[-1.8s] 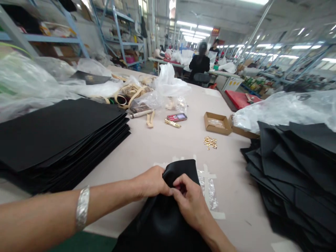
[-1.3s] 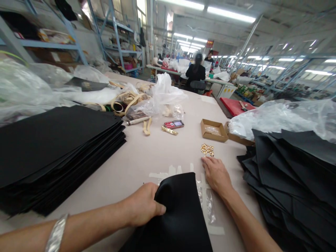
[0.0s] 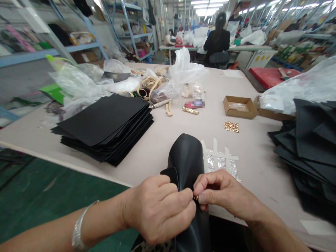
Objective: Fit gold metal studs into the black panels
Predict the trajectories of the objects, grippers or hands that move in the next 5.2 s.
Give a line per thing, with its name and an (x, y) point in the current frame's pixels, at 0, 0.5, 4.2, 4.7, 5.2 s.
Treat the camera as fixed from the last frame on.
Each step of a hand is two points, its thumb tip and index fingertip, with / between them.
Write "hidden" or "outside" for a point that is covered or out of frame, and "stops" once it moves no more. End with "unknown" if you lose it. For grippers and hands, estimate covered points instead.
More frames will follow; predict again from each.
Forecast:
black leather panel: (104, 118) (104, 118) (104, 118) (103, 113) (164, 156)
left hand: (187, 213)/(192, 205) (185, 219)/(190, 211) (135, 151)/(140, 143) (113, 131)/(109, 129) (177, 157)/(180, 154)

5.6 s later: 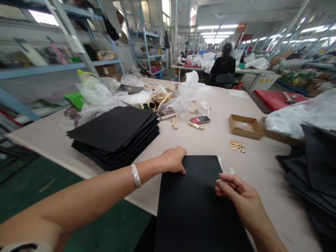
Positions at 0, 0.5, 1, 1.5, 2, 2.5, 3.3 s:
black leather panel: (194, 206) (190, 199) (190, 199) (195, 194) (210, 188) (202, 197) (179, 222)
small metal stud post: (217, 182) (195, 179) (193, 179) (195, 179) hidden hidden hidden
gold metal stud: hidden hidden hidden hidden hidden (237, 148) (187, 222)
left hand: (186, 172)/(187, 152) (185, 174)/(184, 163) (187, 180)/(187, 177) (194, 182)/(195, 180) (198, 185)/(199, 184) unknown
right hand: (220, 181)/(218, 177) (196, 179)/(195, 181) (194, 178)/(195, 181) (197, 179)/(196, 176) (236, 156)/(230, 154) (236, 150)/(234, 150) (189, 222)/(189, 225)

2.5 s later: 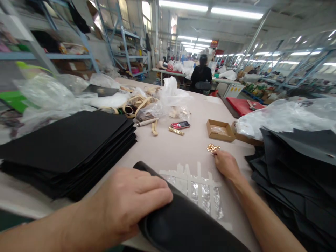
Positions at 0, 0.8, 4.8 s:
black leather panel: (176, 220) outside hidden
black leather panel: (68, 139) (68, 139) (151, 188)
gold metal stud: (214, 153) outside hidden
right hand: (213, 155)/(211, 154) outside (197, 177)/(198, 173)

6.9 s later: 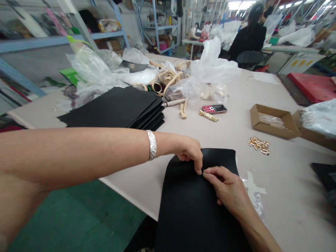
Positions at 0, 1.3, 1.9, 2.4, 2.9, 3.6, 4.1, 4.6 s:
black leather panel: (198, 204) (246, 218) hidden hidden hidden hidden (305, 250) hidden
gold metal stud: hidden (258, 148) (249, 151) (197, 225) (199, 237) (198, 227) hidden hidden
left hand: (201, 176)/(198, 165) (206, 191)/(204, 198) (202, 232)/(204, 223) (186, 249)/(194, 242) outside/(195, 251) (190, 246)/(201, 248) unknown
right hand: (206, 173)/(205, 173) (262, 149)/(260, 151) (251, 151)/(248, 158) (206, 225)/(199, 234) (209, 241)/(197, 245) (219, 246)/(201, 237) (305, 246)/(280, 223) unknown

